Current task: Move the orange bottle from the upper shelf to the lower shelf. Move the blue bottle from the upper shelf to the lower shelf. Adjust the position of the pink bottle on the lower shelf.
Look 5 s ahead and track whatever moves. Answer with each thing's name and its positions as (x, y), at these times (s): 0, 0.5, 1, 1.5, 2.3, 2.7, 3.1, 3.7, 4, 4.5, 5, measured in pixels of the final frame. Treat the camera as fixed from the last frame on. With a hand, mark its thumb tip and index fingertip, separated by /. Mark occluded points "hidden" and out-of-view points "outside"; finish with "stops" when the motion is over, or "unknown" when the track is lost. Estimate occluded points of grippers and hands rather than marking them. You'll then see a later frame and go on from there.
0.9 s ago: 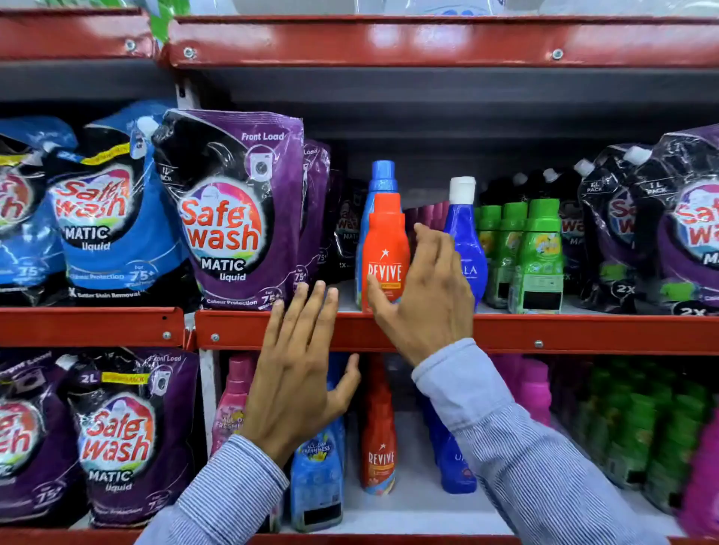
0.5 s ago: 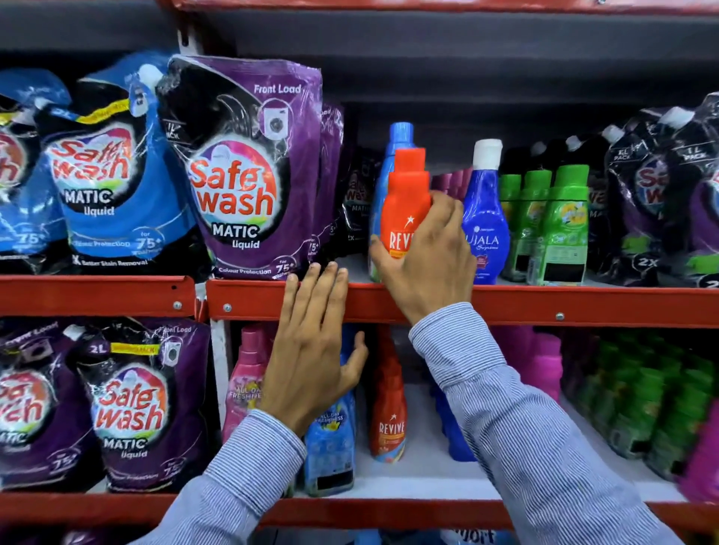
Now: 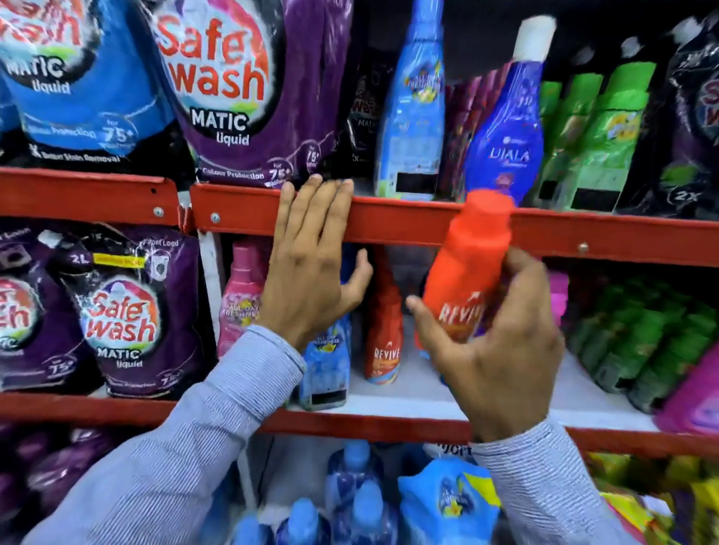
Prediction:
orange Revive bottle: (465, 275) (392, 356) (391, 367) stops
dark blue Ujala bottle with white cap: (511, 126) (511, 126) (511, 126) (511, 126) (611, 83) (571, 303) (491, 364) (485, 369) stops
pink Vanish bottle: (697, 399) (697, 399) (697, 399) (697, 399) (697, 399) (697, 399) (697, 399) (697, 399) (697, 399) outside (703, 352)
left hand: (357, 247)/(336, 182) (355, 246)/(334, 183) (354, 246)/(333, 184) (416, 249)/(399, 178) (435, 249)/(418, 187) (436, 246)/(415, 189) (434, 245)/(414, 190) (469, 290)/(450, 226) (560, 455)/(558, 400) (545, 484)/(534, 423) (529, 484)/(513, 431)
right hand: (416, 296)/(493, 256) (365, 372)/(409, 349) (370, 373)/(414, 348) (486, 210)/(547, 145) (550, 111)/(701, 23) (524, 330)/(608, 277) (461, 385)/(507, 347) (485, 392)/(526, 356) (600, 410)/(639, 393) (669, 399)/outside (647, 382)/(708, 374)

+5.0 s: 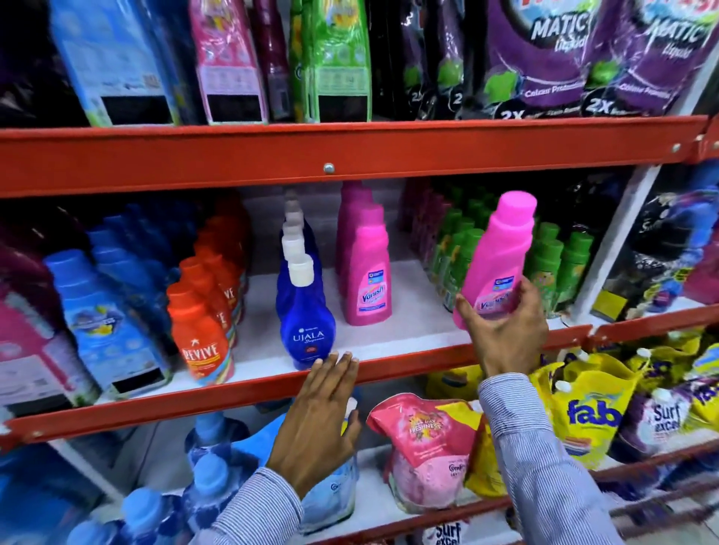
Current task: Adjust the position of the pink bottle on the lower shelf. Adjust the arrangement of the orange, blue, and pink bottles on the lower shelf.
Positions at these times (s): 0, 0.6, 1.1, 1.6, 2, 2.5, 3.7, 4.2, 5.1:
pink Vanish bottle: (497, 261) (376, 287) stops
left hand: (352, 418)/(348, 370) (338, 422)/(338, 374) (307, 416)/(309, 375) (184, 392)/(175, 357) (184, 382)/(179, 340) (189, 382)/(176, 340) (291, 366)/(281, 321) (296, 365)/(280, 320) (379, 360)/(353, 318)
right hand: (458, 298)/(511, 280) (352, 322)/(397, 301) (356, 327)/(407, 304) (228, 369)/(238, 339) (232, 366)/(222, 338) (228, 367)/(221, 338) (337, 355)/(334, 321) (337, 357)/(335, 323) (407, 336)/(400, 308)

